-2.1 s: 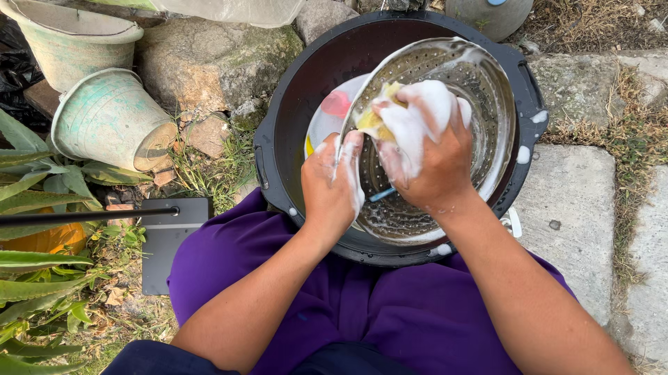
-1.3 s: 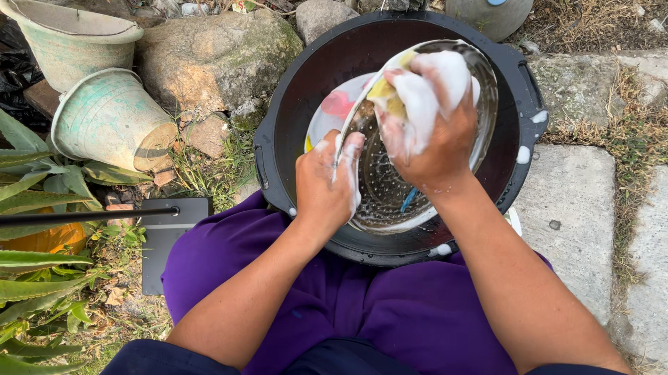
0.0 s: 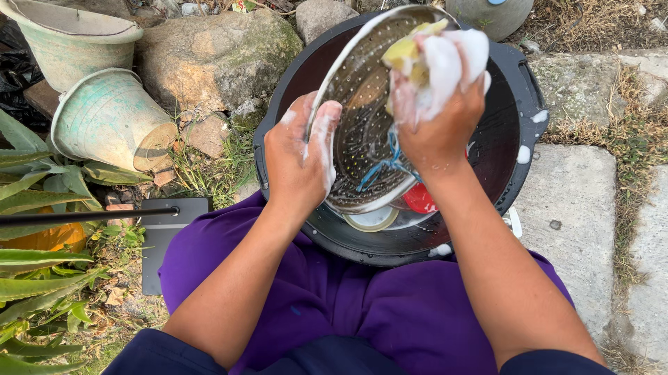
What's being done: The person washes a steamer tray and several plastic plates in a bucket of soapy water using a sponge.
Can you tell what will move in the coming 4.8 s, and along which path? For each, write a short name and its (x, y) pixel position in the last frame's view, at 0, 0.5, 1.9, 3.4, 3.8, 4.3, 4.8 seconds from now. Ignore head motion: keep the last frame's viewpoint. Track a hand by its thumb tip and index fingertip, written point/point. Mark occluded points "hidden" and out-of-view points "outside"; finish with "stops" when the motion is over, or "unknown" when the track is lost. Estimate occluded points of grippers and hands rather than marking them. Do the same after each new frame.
perforated metal steamer tray: (384, 107) (350, 125) (326, 152) (306, 107) (320, 97) (360, 149) (344, 109)
soapy yellow sponge: (413, 54) (322, 98) (338, 81) (284, 161) (299, 157) (381, 77) (378, 148)
left hand: (332, 106)/(333, 98) (305, 115)/(309, 109) (279, 139)/(282, 139) (230, 115)/(240, 114) (245, 112)/(255, 112) (292, 157)/(296, 150) (255, 155)/(259, 151)
right hand: (390, 87)/(404, 53) (324, 134)/(329, 99) (332, 102)/(341, 66) (285, 191)/(274, 156) (305, 188)/(293, 154) (390, 98)/(406, 65) (396, 161)/(407, 141)

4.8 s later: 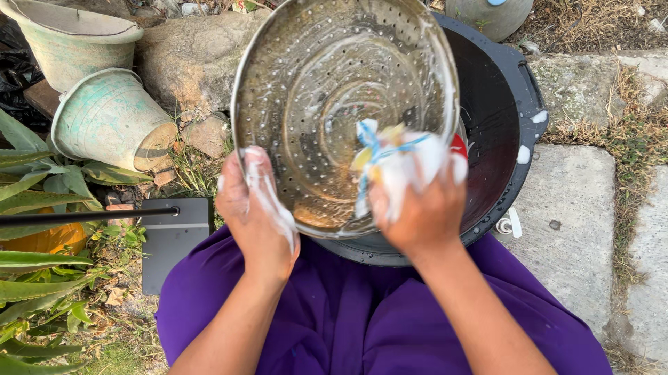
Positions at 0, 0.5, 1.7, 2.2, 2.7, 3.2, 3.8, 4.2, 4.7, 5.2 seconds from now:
perforated metal steamer tray: (344, 112) (429, 135) (395, 90) (395, 92) (392, 96) (434, 89) (397, 125) (390, 141) (383, 141) (378, 127)
soapy yellow sponge: (378, 151) (373, 101) (355, 156) (353, 124) (349, 117) (422, 95) (388, 111) (384, 94) (387, 74) (347, 98)
left hand: (256, 158)/(259, 154) (330, 138)/(345, 136) (306, 78)/(322, 80) (310, 70)/(328, 81) (317, 90)/(327, 92) (369, 97)/(372, 82) (352, 131)/(353, 111) (348, 129)/(351, 126) (350, 134)/(349, 123) (325, 118)/(330, 119)
right hand: (396, 165)/(407, 144) (374, 130)/(382, 89) (356, 186)/(363, 150) (348, 167)/(352, 123) (347, 158)/(352, 113) (427, 111)/(460, 61) (384, 132)/(397, 94) (375, 122)/(376, 90) (381, 89)/(397, 56) (346, 115)/(356, 88)

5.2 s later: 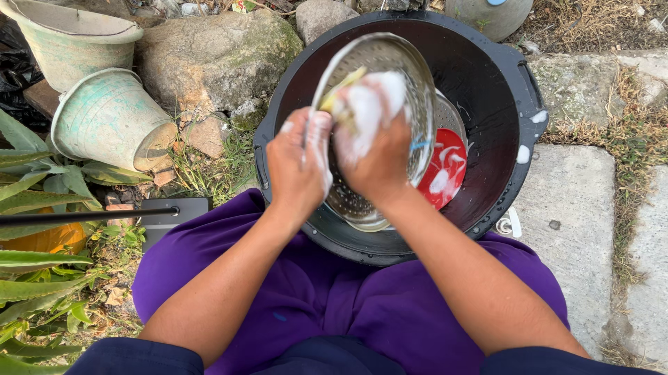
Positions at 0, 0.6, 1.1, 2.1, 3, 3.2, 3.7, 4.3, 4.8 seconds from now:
perforated metal steamer tray: (374, 125) (307, 92) (398, 156) (423, 143) (381, 118) (368, 111) stops
soapy yellow sponge: (342, 96) (371, 100) (385, 88) (434, 117) (428, 101) (457, 82) (386, 115) (388, 94) (395, 102)
translucent blue plastic plate: (328, 193) (328, 193) (342, 185) (353, 111) (403, 111) (431, 136) (422, 131) (429, 131) (459, 138)
left hand: (322, 116)/(326, 117) (237, 100)/(248, 108) (353, 139)/(356, 151) (339, 119)/(334, 125) (343, 119)/(345, 96) (378, 149)/(383, 117) (355, 132)/(364, 105) (342, 125)/(363, 111) (377, 131)/(394, 108)
right hand: (341, 113)/(352, 86) (368, 111)/(397, 83) (381, 94)/(397, 71) (434, 94)/(441, 95) (427, 129)/(448, 81) (423, 102)/(448, 68) (403, 139)/(409, 105) (414, 117)/(425, 84) (412, 115)/(426, 81)

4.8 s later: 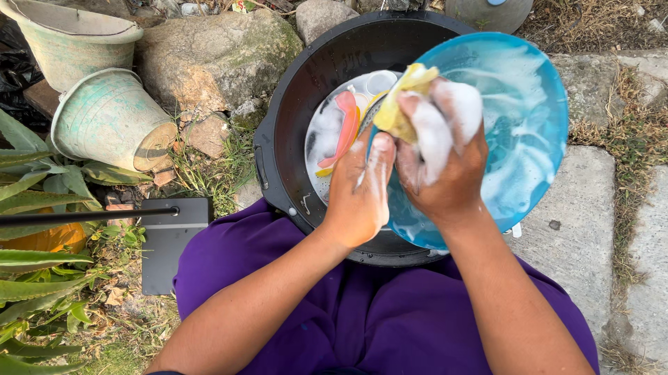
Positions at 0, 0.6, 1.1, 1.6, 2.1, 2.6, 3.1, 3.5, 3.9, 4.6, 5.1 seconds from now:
soapy yellow sponge: (403, 102) (373, 143) (355, 168) (484, 78) (363, 160) (398, 89) (385, 106) (373, 121) (398, 141) (389, 144) (440, 91)
translucent blue plastic plate: (468, 140) (446, 126) (386, 81) (405, 106) (358, 87) (428, 136) (434, 129) (435, 124) (373, 79) (379, 84) (410, 131)
left hand: (384, 131)/(400, 108) (341, 133)/(367, 157) (297, 93)/(312, 85) (325, 114)/(335, 91) (271, 98)/(288, 105) (344, 133)/(366, 117) (350, 137)/(365, 111) (335, 122)/(368, 139) (280, 90)/(303, 103) (281, 101)/(302, 123) (330, 126)/(336, 104)
right hand: (419, 116)/(435, 81) (363, 173)/(373, 134) (370, 179)/(363, 152) (464, 106)/(484, 66) (382, 175)/(381, 140) (410, 113)/(436, 65) (368, 144)/(407, 98) (379, 144)/(416, 92) (398, 162)/(403, 121) (384, 171)/(398, 128) (436, 103)/(457, 81)

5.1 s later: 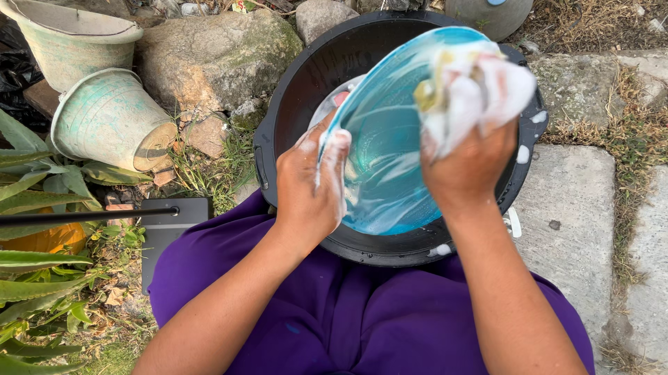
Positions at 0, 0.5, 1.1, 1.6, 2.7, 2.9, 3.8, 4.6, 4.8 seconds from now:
soapy yellow sponge: (436, 92) (442, 100) (395, 108) (362, 124) (424, 78) (344, 168) (384, 130) (412, 94) (380, 138)
translucent blue plastic plate: (407, 131) (382, 113) (422, 137) (433, 132) (440, 133) (411, 107) (435, 131) (446, 127) (393, 91)
left hand: (327, 127)/(334, 105) (308, 118)/(316, 96) (343, 137)/(359, 127) (337, 136)/(357, 157) (344, 143)/(362, 163) (307, 127)/(326, 141) (350, 145)/(364, 115) (353, 144)/(365, 169) (286, 108)/(306, 127)
right hand: (433, 104)/(453, 82) (426, 132)/(445, 91) (396, 138)/(417, 97) (378, 137)/(405, 88) (398, 124)/(434, 79) (355, 191)/(363, 144) (379, 152)/(411, 111) (390, 127)/(427, 83) (374, 167)/(392, 122)

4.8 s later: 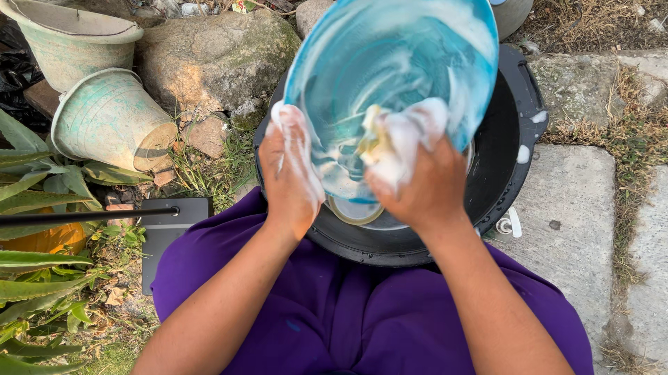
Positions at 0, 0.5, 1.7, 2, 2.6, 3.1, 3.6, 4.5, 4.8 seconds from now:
soapy yellow sponge: (378, 138) (443, 81) (427, 76) (455, 65) (486, 64) (443, 71) (352, 175) (349, 176) (394, 118)
translucent blue plastic plate: (390, 90) (412, 119) (431, 126) (426, 124) (402, 117) (436, 131) (353, 85) (336, 88) (375, 111)
left hand: (283, 108)/(304, 126) (324, 144)/(344, 141) (341, 146)/(361, 140) (352, 148)/(362, 121) (318, 144)/(327, 120) (346, 143)/(360, 128) (251, 107)/(268, 116) (225, 114)/(244, 130) (275, 141)/(295, 143)
right hand: (372, 166)/(390, 121) (424, 98)/(468, 62) (421, 96)/(454, 52) (422, 101)/(455, 66) (465, 92)/(516, 61) (425, 109)/(466, 62) (363, 184)/(383, 136) (342, 198)/(363, 156) (389, 135)/(412, 102)

